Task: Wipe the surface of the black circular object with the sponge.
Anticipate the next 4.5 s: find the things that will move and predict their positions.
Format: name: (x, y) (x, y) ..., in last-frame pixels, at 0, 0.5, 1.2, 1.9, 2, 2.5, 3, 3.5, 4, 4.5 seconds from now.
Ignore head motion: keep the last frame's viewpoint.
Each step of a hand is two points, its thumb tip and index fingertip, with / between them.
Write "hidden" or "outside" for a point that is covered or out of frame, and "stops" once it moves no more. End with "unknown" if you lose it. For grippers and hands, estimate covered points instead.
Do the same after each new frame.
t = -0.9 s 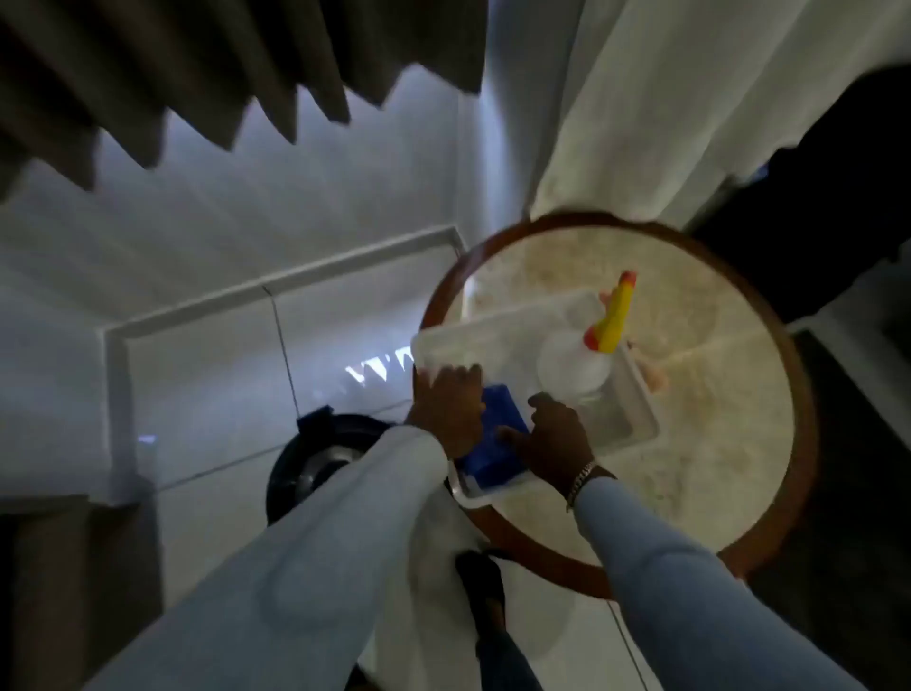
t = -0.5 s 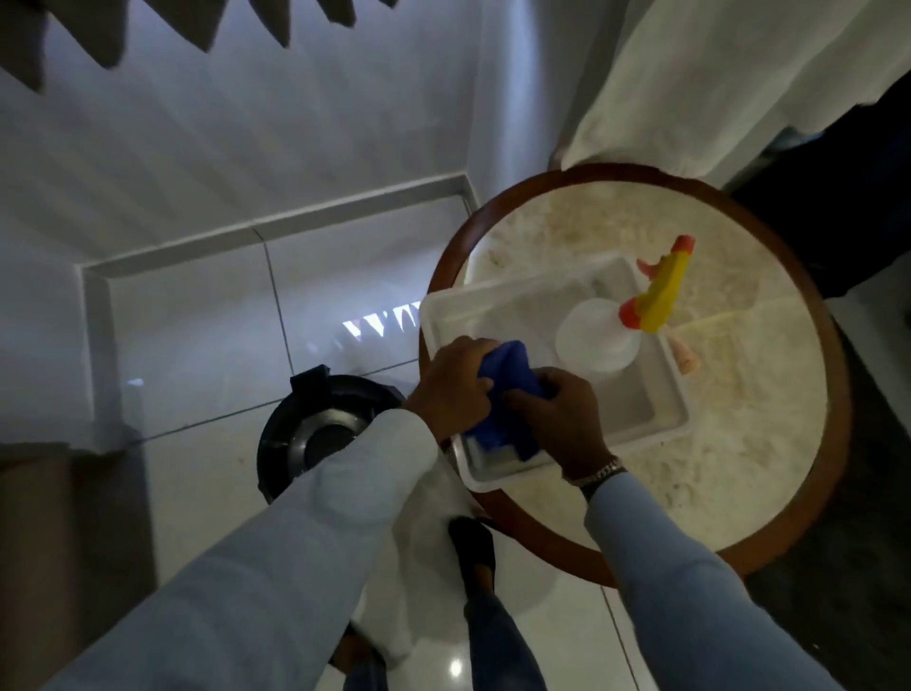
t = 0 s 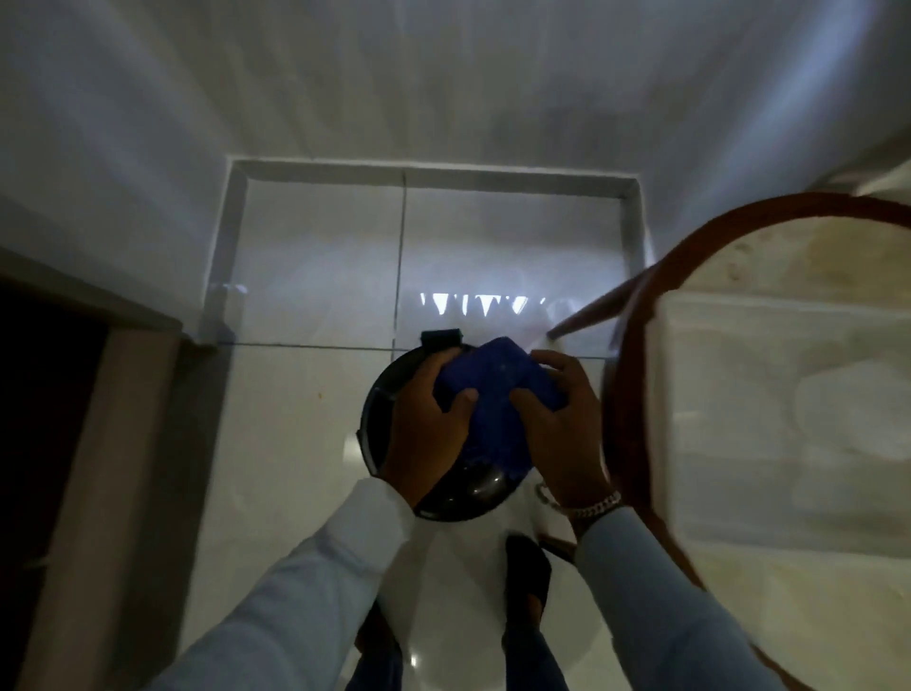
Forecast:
blue sponge cloth: (498, 399) (467, 393) (466, 403) (458, 385) (476, 415) (427, 467) (432, 445) (400, 410) (397, 381) (390, 434)
left hand: (471, 388)/(462, 349) (429, 483)/(417, 381) (429, 483)/(418, 381) (429, 482)/(417, 380) (430, 482)/(416, 381) (428, 456)/(419, 399) (444, 465)/(447, 429) (435, 428)/(408, 390) (419, 381)/(397, 355) (415, 437)/(387, 410)
right hand: (517, 393)/(530, 357) (452, 398)/(466, 358) (439, 410)/(465, 373) (441, 390)/(458, 357) (452, 423)/(477, 390) (492, 403)/(494, 373) (476, 405)/(482, 370) stops

